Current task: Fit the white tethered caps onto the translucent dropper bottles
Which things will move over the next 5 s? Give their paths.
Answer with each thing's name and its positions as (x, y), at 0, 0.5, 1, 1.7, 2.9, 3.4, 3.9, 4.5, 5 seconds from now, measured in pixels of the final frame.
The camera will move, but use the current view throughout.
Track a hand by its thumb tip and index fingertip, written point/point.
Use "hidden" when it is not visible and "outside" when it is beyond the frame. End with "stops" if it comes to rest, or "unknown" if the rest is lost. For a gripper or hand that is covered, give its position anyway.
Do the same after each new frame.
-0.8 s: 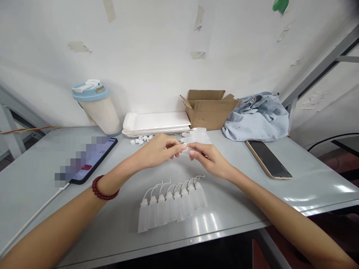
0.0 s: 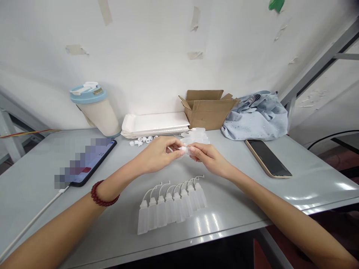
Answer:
translucent dropper bottle: (191, 151) (190, 149) (191, 146) (193, 148) (193, 152) (205, 137) (204, 126) (200, 131) hidden
white nozzle cap: (183, 150) (184, 149) (184, 145) (185, 148) (186, 151) (197, 136) (197, 124) hidden hidden
left hand: (188, 150)/(186, 154) (187, 144)/(181, 157) (186, 147)/(181, 155) (188, 147)/(186, 155) (188, 147)/(180, 164) (170, 134)/(171, 141) (143, 145)/(149, 140) (147, 146)/(153, 146) (156, 157)/(159, 157)
right hand: (190, 147)/(193, 159) (189, 151)/(186, 147) (192, 147)/(189, 145) (192, 145)/(190, 147) (191, 147)/(191, 149) (201, 134)/(201, 137) (204, 128)/(204, 125) (212, 127)/(210, 123) (202, 198)/(226, 202)

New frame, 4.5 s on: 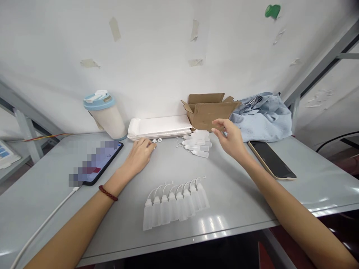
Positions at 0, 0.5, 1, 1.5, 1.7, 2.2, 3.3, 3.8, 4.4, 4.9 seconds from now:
translucent dropper bottle: (203, 196) (202, 195) (209, 189) (194, 162) (190, 163) (180, 165) (182, 164) stops
white nozzle cap: hidden (161, 158) (163, 166) (167, 176) (167, 175) (171, 163) (173, 164) (174, 167) (174, 164) (175, 164)
left hand: (152, 149)/(157, 148) (160, 159)/(163, 159) (159, 161)/(162, 165) (166, 177)/(172, 171) (169, 177)/(172, 175) (173, 167)/(173, 163) (174, 166)/(176, 166) (176, 166)/(172, 176) (175, 165)/(176, 168) (175, 166)/(176, 167)
right hand: (213, 129)/(212, 126) (204, 198)/(227, 202) (204, 191)/(225, 195) (190, 164)/(197, 170) (184, 166)/(183, 165) (181, 170)/(176, 166) (182, 157)/(182, 162) (183, 159)/(182, 164) (183, 156)/(184, 162) (184, 156)/(183, 162)

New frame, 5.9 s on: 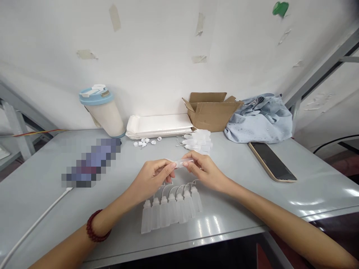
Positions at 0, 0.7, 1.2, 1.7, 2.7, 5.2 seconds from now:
translucent dropper bottle: (183, 164) (182, 166) (185, 165) (185, 166) (197, 132) hidden
white nozzle cap: (175, 164) (174, 167) (177, 166) (177, 168) (190, 131) hidden
left hand: (176, 164)/(174, 177) (176, 165)/(174, 179) (176, 169)/(177, 170) (175, 170)/(177, 172) (153, 147)/(159, 143) (150, 143)/(152, 139)
right hand: (183, 161)/(182, 164) (183, 160)/(185, 170) (184, 156)/(196, 167) (183, 157)/(196, 170) (196, 134)/(193, 128) unknown

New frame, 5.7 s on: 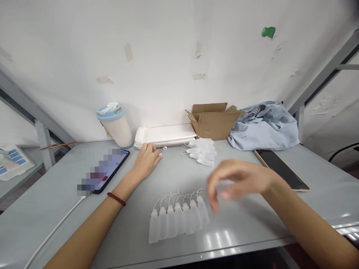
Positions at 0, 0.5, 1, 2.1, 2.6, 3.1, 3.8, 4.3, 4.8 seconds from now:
translucent dropper bottle: (203, 210) (203, 210) (205, 210) (194, 168) (192, 170) stops
white nozzle cap: (160, 155) (171, 163) (177, 166) (179, 167) (186, 169) (182, 169) stops
left hand: (160, 155)/(161, 153) (173, 166)/(172, 165) (177, 169)/(179, 167) (179, 170)/(181, 166) (185, 174)/(189, 169) (182, 169)/(183, 173) (182, 167)/(181, 175) (181, 173)/(186, 173) (183, 166)/(181, 181)
right hand: (215, 201)/(209, 207) (202, 211)/(223, 218) (205, 209)/(221, 210) (190, 173)/(190, 172) (186, 173)/(187, 170) (189, 172)/(185, 168) (192, 171)/(186, 169) (191, 169)/(189, 179) (191, 171)/(187, 171)

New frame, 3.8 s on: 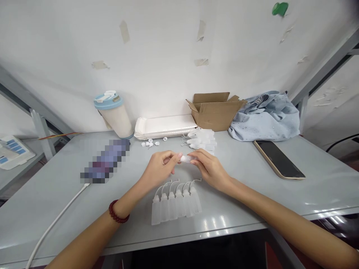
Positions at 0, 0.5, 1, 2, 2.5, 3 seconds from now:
left hand: (183, 156)/(182, 164) (182, 162)/(186, 162) (184, 155)/(181, 170) (185, 165)/(185, 167) (186, 160)/(183, 173) (185, 162)/(185, 164)
right hand: (193, 160)/(187, 158) (192, 158)/(189, 167) (192, 160)/(187, 160) (191, 157)/(197, 168) (191, 157)/(199, 171) (193, 154)/(201, 167)

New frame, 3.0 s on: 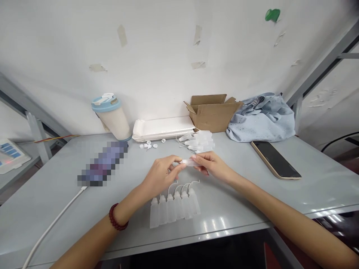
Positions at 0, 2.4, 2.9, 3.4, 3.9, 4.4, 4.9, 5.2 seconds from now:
translucent dropper bottle: (194, 202) (194, 202) (194, 202) (194, 202) (194, 202) (196, 201) (200, 164) (192, 159)
white nozzle cap: hidden hidden hidden hidden (155, 147) (168, 153) (181, 161) (182, 158)

